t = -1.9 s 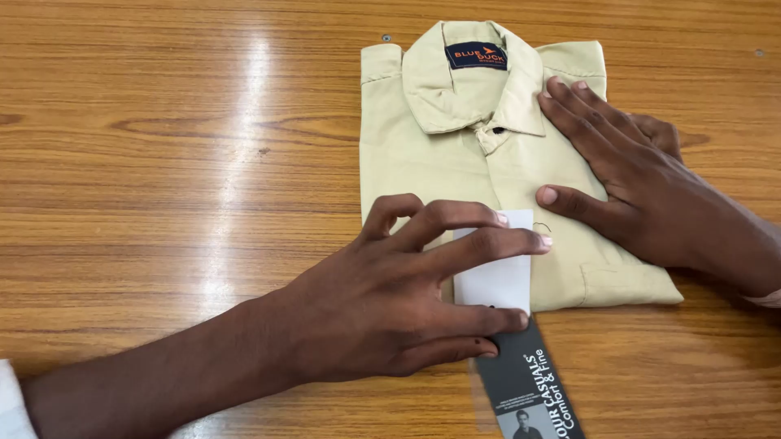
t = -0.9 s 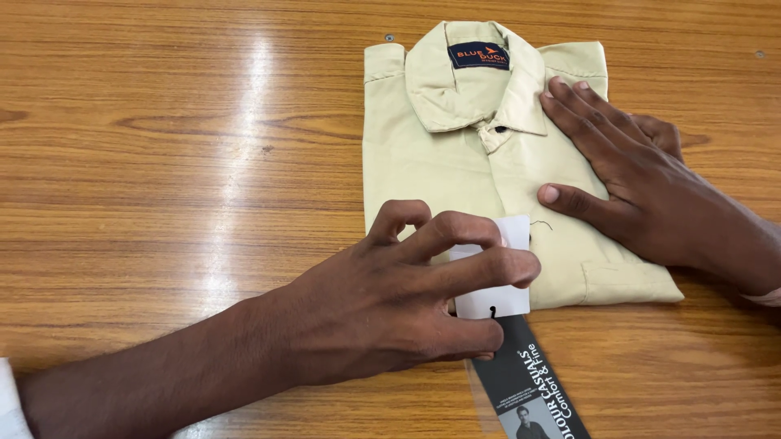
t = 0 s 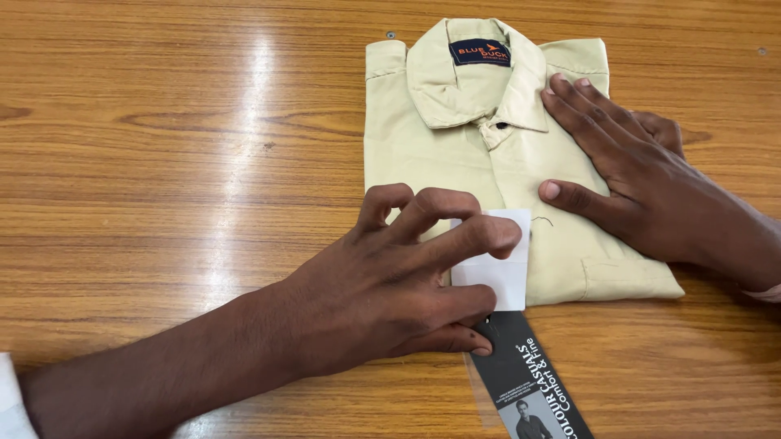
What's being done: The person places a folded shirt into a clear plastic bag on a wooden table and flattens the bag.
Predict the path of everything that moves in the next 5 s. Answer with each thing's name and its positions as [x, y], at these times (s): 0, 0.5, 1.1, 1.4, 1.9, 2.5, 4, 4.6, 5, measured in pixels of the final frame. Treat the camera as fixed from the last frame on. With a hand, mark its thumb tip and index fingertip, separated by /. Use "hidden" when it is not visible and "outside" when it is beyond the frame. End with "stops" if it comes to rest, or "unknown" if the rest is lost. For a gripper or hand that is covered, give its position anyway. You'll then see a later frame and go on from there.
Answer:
white and black hang tags: [504, 313] [507, 316] [509, 326] [508, 328] [497, 340] [493, 334] [483, 334] stops
left hand: [476, 370]/[456, 316] [474, 373]/[474, 339] [475, 372]/[471, 322] [481, 381]/[496, 332] [461, 378]/[473, 332] [465, 372]/[488, 325] [443, 360]/[481, 316] [420, 368]/[482, 302] [434, 369]/[486, 318]

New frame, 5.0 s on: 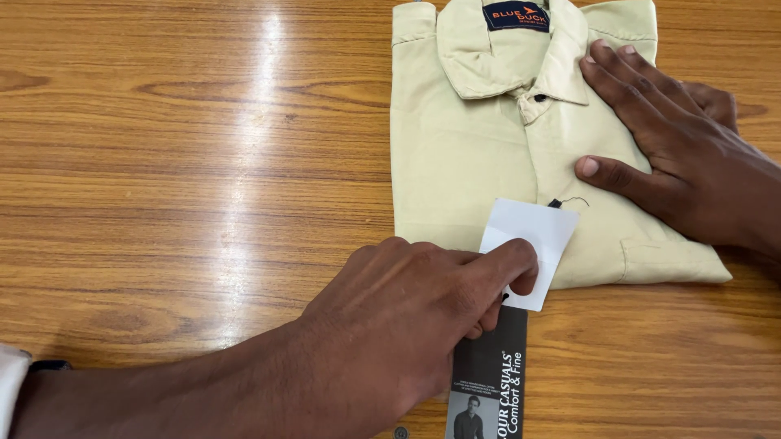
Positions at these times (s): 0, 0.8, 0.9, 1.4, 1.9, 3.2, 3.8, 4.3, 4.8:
white and black hang tags: [504, 311] [507, 316] [507, 316] [517, 313] stops
left hand: [456, 342]/[512, 294] [453, 366]/[524, 287] [447, 363]/[519, 286] [459, 360]/[534, 264] [532, 407]/[544, 274] outside/[557, 283] [521, 409]/[562, 288] outside/[588, 275] [496, 376]/[572, 239]

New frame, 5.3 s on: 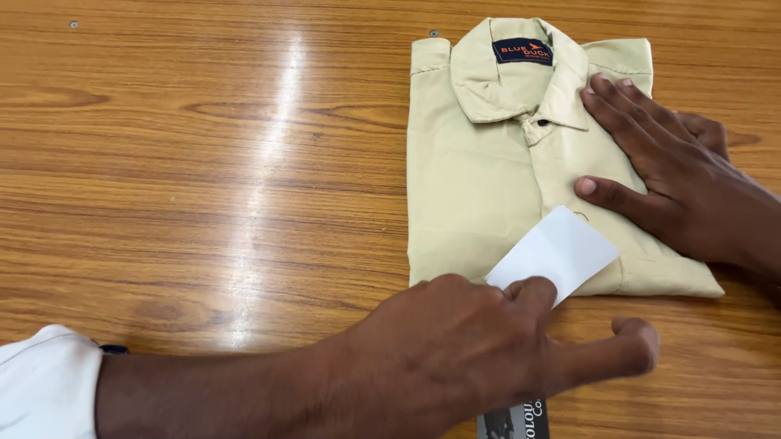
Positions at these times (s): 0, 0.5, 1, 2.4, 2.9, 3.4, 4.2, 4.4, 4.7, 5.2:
clear plastic bag: hidden hidden hidden hidden hidden hidden [549, 435] [604, 351] [564, 281] [487, 233]
white and black hang tags: [531, 293] [528, 310] [525, 311] [524, 309] [516, 270] [494, 240] [492, 270] [530, 343] stops
left hand: [539, 373]/[656, 338] [536, 316]/[635, 299] [514, 312]/[560, 265] [506, 293]/[539, 224] [509, 248]/[516, 180] [491, 212]/[497, 153] [492, 212]/[515, 131] [431, 140]/[488, 95] [429, 58]/[451, 78] [335, 18]/[348, 32]
right hand: [573, 190]/[587, 89] [582, 187]/[590, 94] [578, 184]/[590, 86] [573, 184]/[583, 91] [656, 279]/[666, 217] [545, 351]/[554, 318] outside outside/[773, 227] [575, 150]/[560, 111] [656, 85]/[648, 98]

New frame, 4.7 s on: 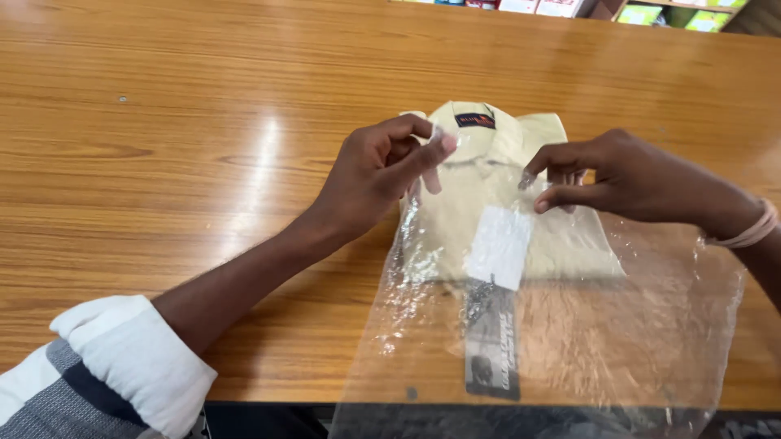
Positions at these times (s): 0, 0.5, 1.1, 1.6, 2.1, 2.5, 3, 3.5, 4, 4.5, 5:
folded beige shirt: [500, 198] [500, 198] [500, 198] [500, 198] [500, 198] [525, 229] [506, 240] [512, 254] [521, 276] [539, 310] [534, 324]
clear plastic bag: [543, 305] [478, 274] [523, 239] [521, 201] [490, 219] [311, 166] [289, 106] [314, 108] [363, 121] [353, 123] [388, 123]
left hand: [431, 135]/[444, 150] [356, 108]/[364, 117] [463, 359]/[511, 272] [459, 365]/[503, 246] [441, 229]/[450, 202] [217, 78]/[290, 87] [174, 90]/[81, 65] [187, 93]/[60, 60] [229, 96]/[214, 53] [252, 101]/[133, 54] [300, 136]/[194, 53]
right hand: [541, 203]/[527, 175] [597, 157]/[594, 167] [664, 114]/[673, 105] [618, 152]/[624, 117] [577, 179]/[563, 162] [547, 204]/[544, 152] [526, 193]/[529, 173] [532, 199]/[521, 146] [526, 210]/[522, 177] [532, 235]/[529, 187] [513, 277]/[509, 208]

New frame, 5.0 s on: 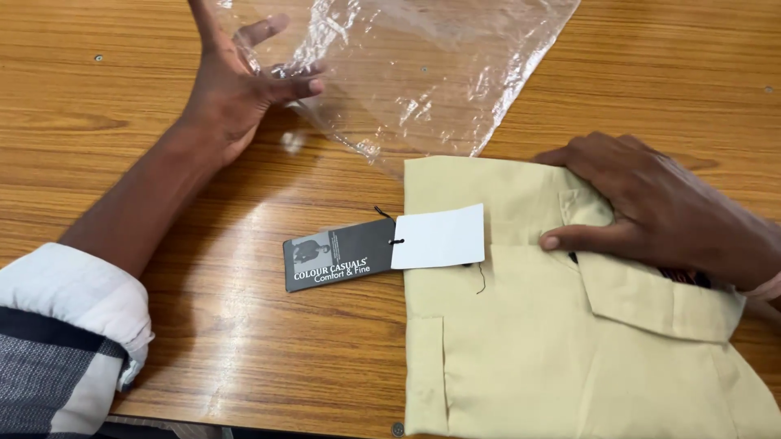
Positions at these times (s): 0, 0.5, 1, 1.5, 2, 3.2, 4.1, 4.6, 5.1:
folded beige shirt: [567, 299] [549, 310] [534, 298] [541, 296] [550, 256] [541, 218] [501, 241] [528, 188] [545, 172]
clear plastic bag: [409, 67] [436, 81] [440, 88] [366, 89] [355, 77] [246, 103] [388, 96] [399, 91] [417, 105]
left hand: [308, 83]/outside [337, 99]/[328, 81] [371, 145]/[336, 144] [310, 144]/[332, 126] [374, 134]/[378, 104] [401, 114]/[401, 103] [460, 170]/[489, 143] [507, 210]/[521, 132] [571, 361]/[556, 259]
right hand: [545, 244]/[545, 166] [531, 267]/[566, 219] [537, 231]/[577, 204] [537, 232]/[575, 187] [572, 184]/[601, 154] [618, 168]/[657, 130] [565, 287]/[570, 152] [644, 195]/[633, 110] [700, 157]/[676, 95]

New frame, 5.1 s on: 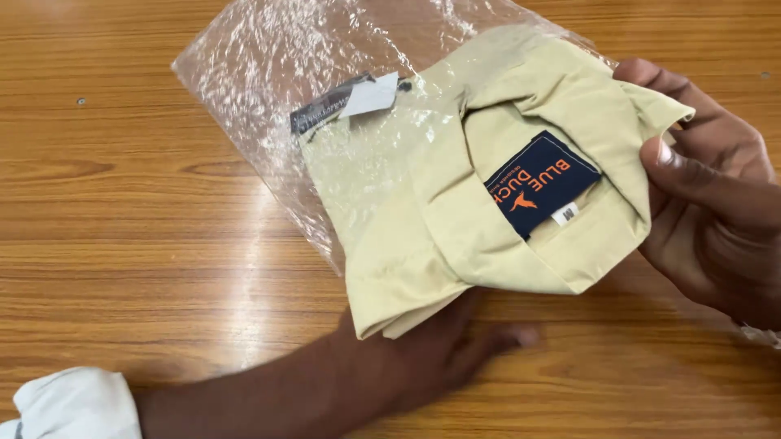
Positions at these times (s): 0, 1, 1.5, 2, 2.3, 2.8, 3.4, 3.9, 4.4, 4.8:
folded beige shirt: [476, 171] [404, 120] [340, 48] [352, 62] [386, 110] [414, 177] stops
clear plastic bag: [366, 110] [388, 120] [377, 112] [387, 140] [406, 215] [413, 251] stops
left hand: [538, 353]/[518, 252] [515, 319]/[474, 211] [517, 313]/[475, 211] [398, 125]/[383, 58] [371, 182]/[377, 142] [386, 203]/[395, 133] [347, 166]/[326, 123] [347, 166]/[333, 83] [340, 161]/[318, 83] [339, 162]/[318, 81]
right hand: [638, 142]/[615, 82] [520, 200]/[465, 131] [424, 109]/[401, 56] [457, 192]/[462, 161] [570, 308]/[548, 304] [484, 185]/[461, 107] [493, 149]/[493, 92] [488, 166]/[479, 90] [501, 145]/[511, 75] [498, 148]/[510, 76]

